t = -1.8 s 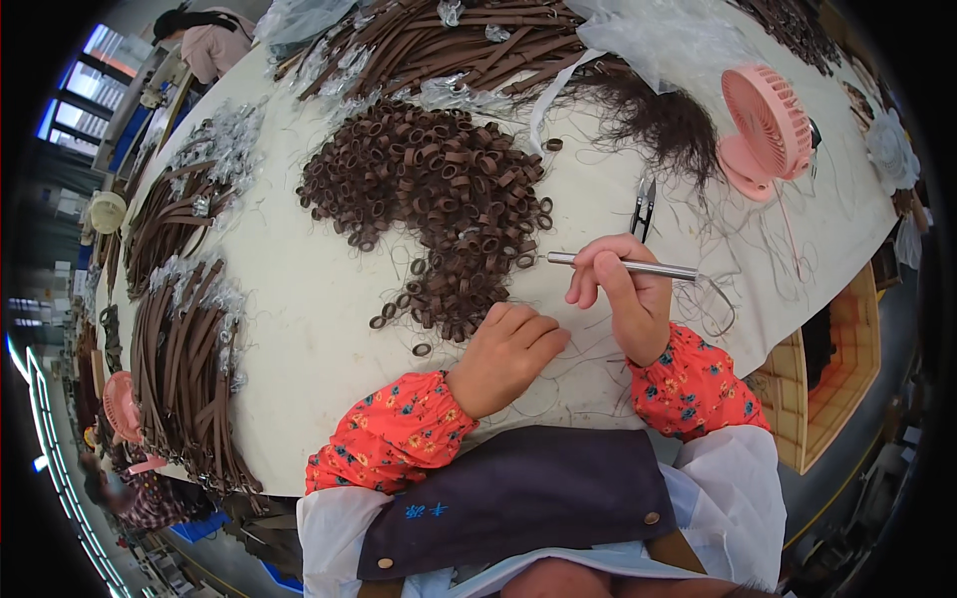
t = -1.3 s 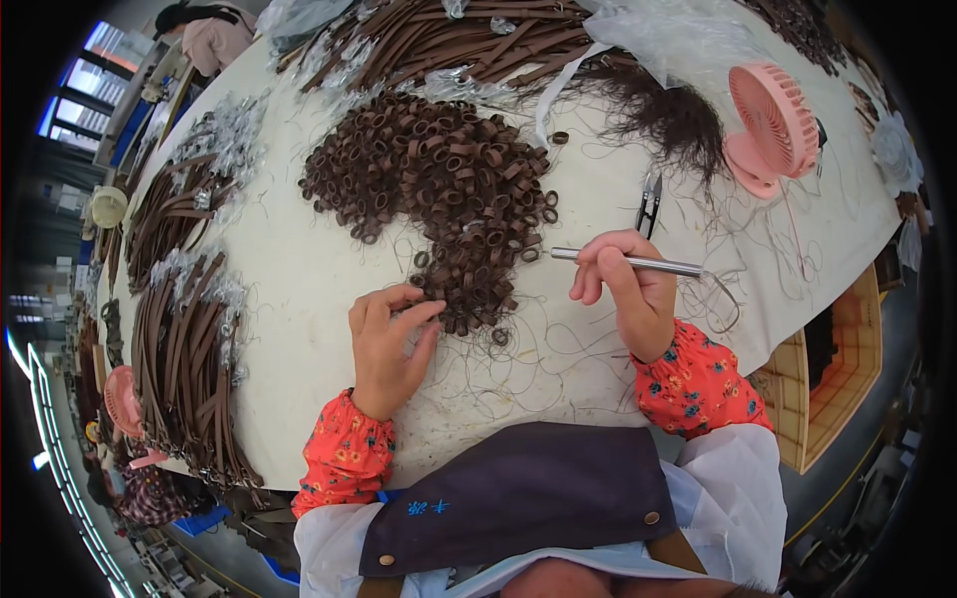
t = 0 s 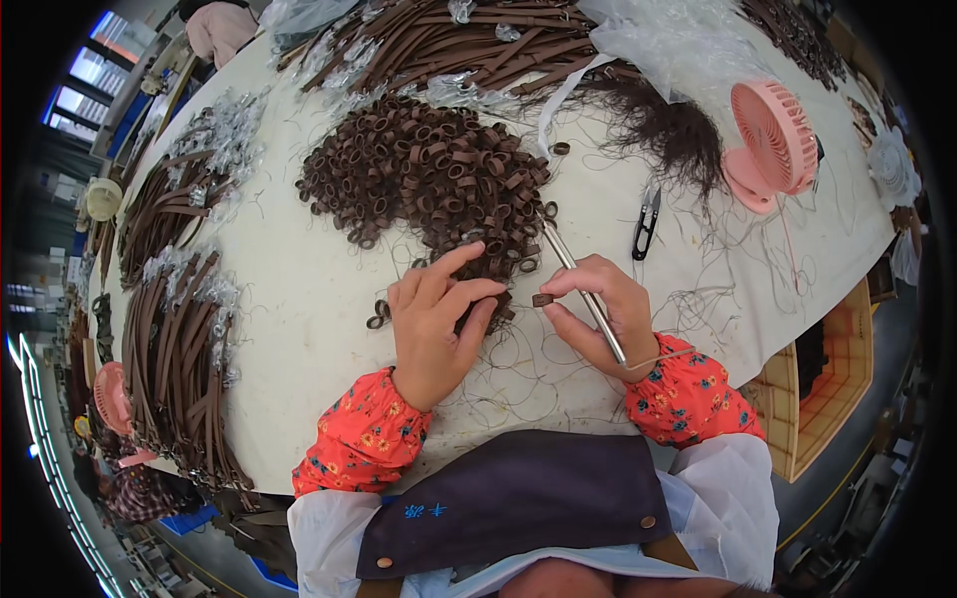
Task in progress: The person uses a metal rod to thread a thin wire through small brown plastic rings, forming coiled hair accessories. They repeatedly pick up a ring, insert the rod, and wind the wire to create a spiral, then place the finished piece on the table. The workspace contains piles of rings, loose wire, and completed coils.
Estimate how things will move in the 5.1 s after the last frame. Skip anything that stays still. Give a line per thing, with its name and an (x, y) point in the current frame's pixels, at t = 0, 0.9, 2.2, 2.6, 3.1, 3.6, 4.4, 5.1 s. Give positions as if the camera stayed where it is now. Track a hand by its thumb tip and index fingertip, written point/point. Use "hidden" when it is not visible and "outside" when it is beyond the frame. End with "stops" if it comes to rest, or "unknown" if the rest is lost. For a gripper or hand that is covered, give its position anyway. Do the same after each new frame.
silver metal rod tool with cord: (583, 292) (572, 299) (559, 320) (577, 297) (571, 307) (564, 314) (604, 291) (559, 318)
small brown ring: (541, 300) (533, 306) (522, 326) (540, 305) (533, 317) (520, 321) (517, 324) (525, 321)
left hand: (488, 305)/(497, 289) (489, 328)/(498, 304) (515, 334)/(518, 327) (483, 298)/(488, 288) (515, 325)/(524, 305) (504, 315)/(510, 308) (502, 316)/(506, 308) (508, 322)/(512, 310)
right hand: (555, 308)/(556, 286) (549, 307)/(543, 292) (539, 328)/(533, 314) (551, 314)/(552, 290) (545, 326)/(546, 303) (538, 331)/(538, 307) (588, 292)/(562, 303) (537, 332)/(534, 301)

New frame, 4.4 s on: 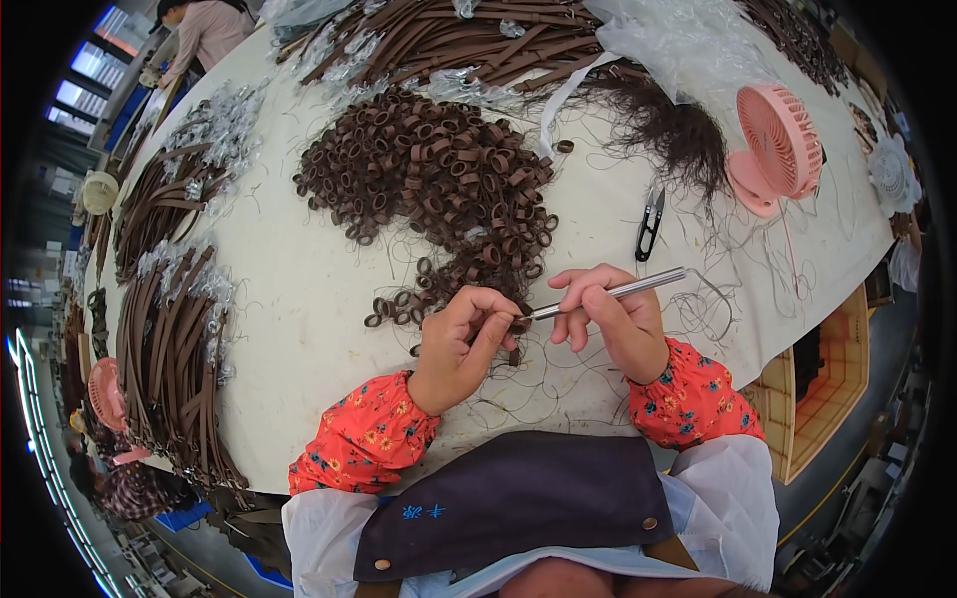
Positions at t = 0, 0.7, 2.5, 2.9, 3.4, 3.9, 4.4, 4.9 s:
silver metal rod tool with cord: (609, 293) (562, 319) (604, 298) (605, 298) (587, 285) (576, 300) (577, 313) (601, 303)
small brown ring: (519, 324) (527, 321) (517, 326) (517, 323) (542, 299) (529, 314) (491, 287) (499, 294)
left hand: (503, 315)/(507, 307) (510, 321)/(514, 310) (503, 312)/(510, 308) (502, 310)/(508, 306) (517, 331)/(527, 325) (519, 331)/(517, 314) (480, 288)/(486, 281) (488, 295)/(490, 291)
right hand: (593, 294)/(566, 304) (539, 333)/(538, 302) (588, 297)/(561, 307) (584, 301)/(563, 302) (554, 308)/(556, 265) (545, 325)/(545, 285) (545, 319)/(549, 295) (582, 310)/(558, 302)

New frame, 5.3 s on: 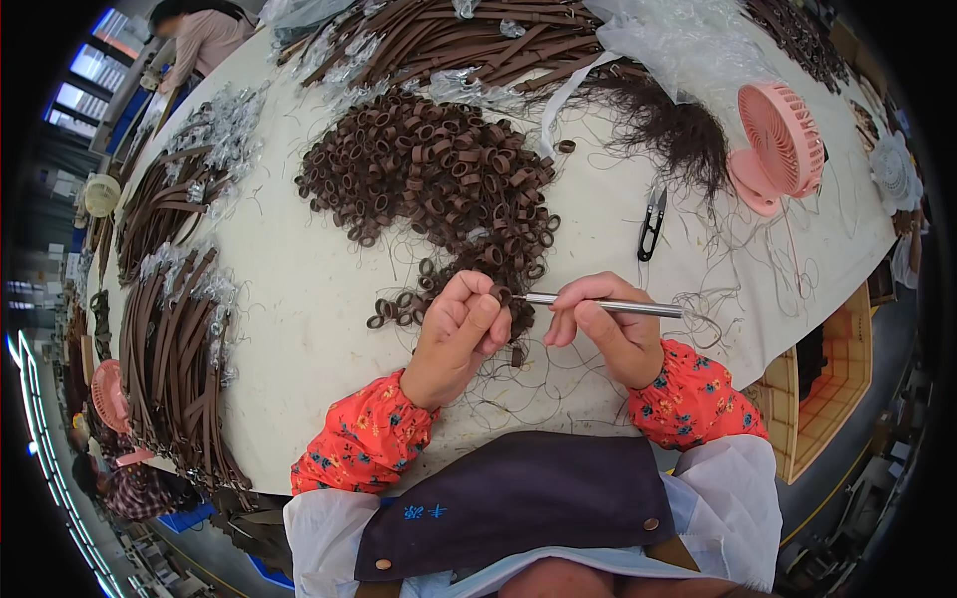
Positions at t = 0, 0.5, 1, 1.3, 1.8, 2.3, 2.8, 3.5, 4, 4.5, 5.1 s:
silver metal rod tool with cord: (603, 303) (571, 311) (560, 319) (569, 313) (579, 310) (568, 318) (580, 314) (581, 302) (614, 286) (608, 293) (619, 283)
small brown ring: (501, 296) (525, 329) (527, 328) (533, 317) (538, 322) (531, 320) (533, 308) (532, 308) (514, 301) hidden hidden
left hand: (491, 295)/(494, 294) (516, 326)/(514, 315) (510, 330)/(517, 320) (516, 327)/(517, 306) (522, 329)/(534, 318) (522, 325)/(529, 310) (518, 320)/(525, 287) (522, 323)/(523, 308) (504, 306)/(506, 304) unknown
right hand: (586, 310)/(562, 302) (545, 333)/(541, 303) (532, 346)/(536, 312) (538, 333)/(542, 303) (546, 339)/(554, 306) (538, 329)/(543, 311) (545, 324)/(557, 308) (546, 323)/(557, 294) (602, 287)/(579, 278) (596, 293)/(570, 293) (606, 278)/(582, 283)

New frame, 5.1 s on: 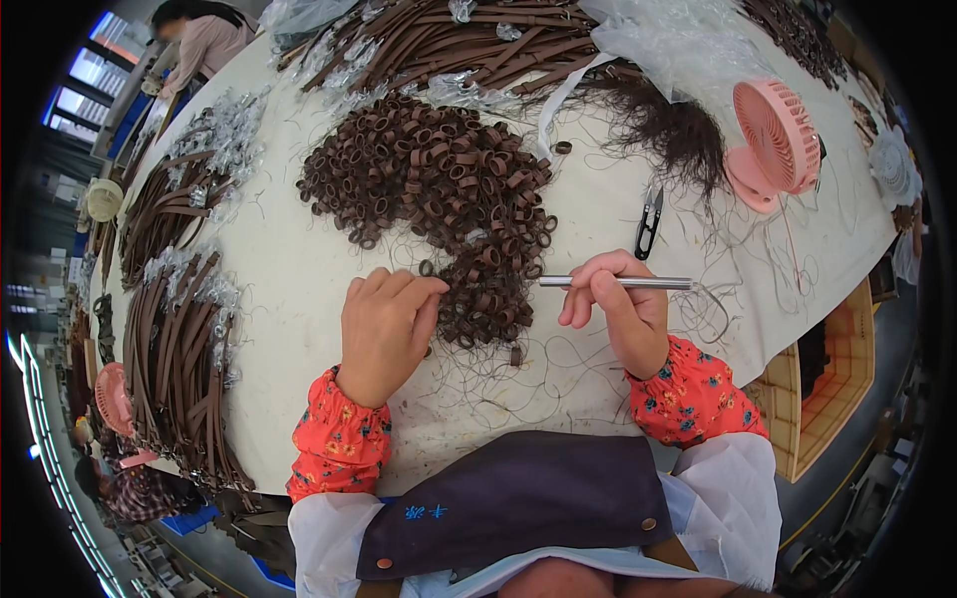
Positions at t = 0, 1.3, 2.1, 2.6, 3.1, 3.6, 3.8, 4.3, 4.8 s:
silver metal rod tool with cord: (615, 281) (568, 305) (563, 315) (572, 305) (568, 317) (573, 308) (611, 297) (604, 302) (591, 310)
left hand: (437, 305)/(444, 292) (510, 340)/(518, 328) (512, 325)/(514, 315) (504, 317)/(501, 280) (515, 328)/(516, 320) (503, 315)/(506, 308) stops
right hand: (602, 277)/(578, 283) (541, 328)/(541, 298) (540, 328)/(538, 307) (552, 315)/(550, 302) (544, 325)/(543, 315) (549, 322)/(544, 301) (593, 298)/(571, 295) (583, 301)/(562, 314) unknown

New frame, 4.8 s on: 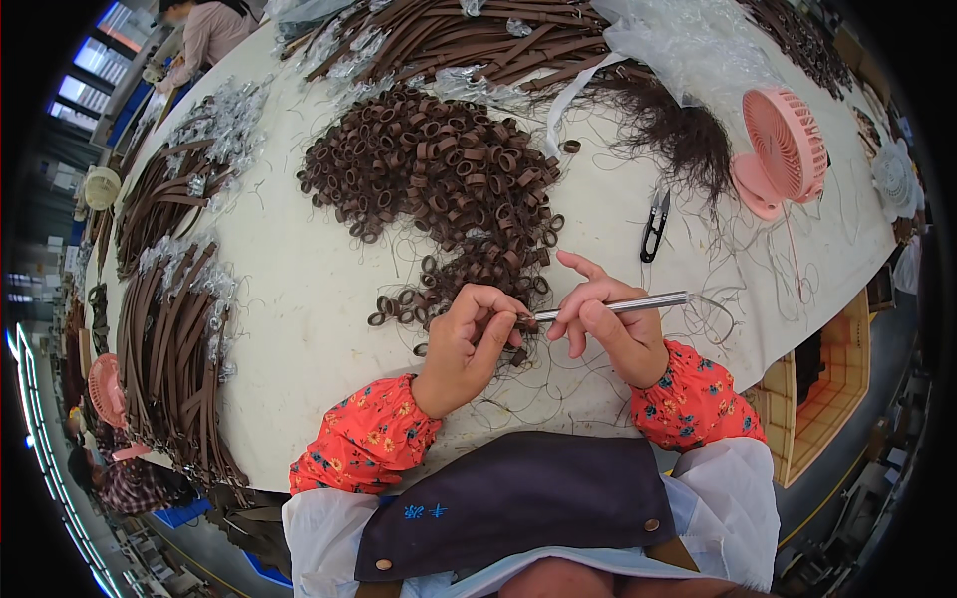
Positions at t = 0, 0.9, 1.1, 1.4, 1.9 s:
silver metal rod tool with cord: (599, 311) (575, 323) (575, 328) (576, 330) (571, 320)
left hand: (507, 314)/(510, 308) (518, 326)/(526, 306) (525, 332)/(535, 311) (518, 338)/(527, 331) (510, 320)/(514, 311)

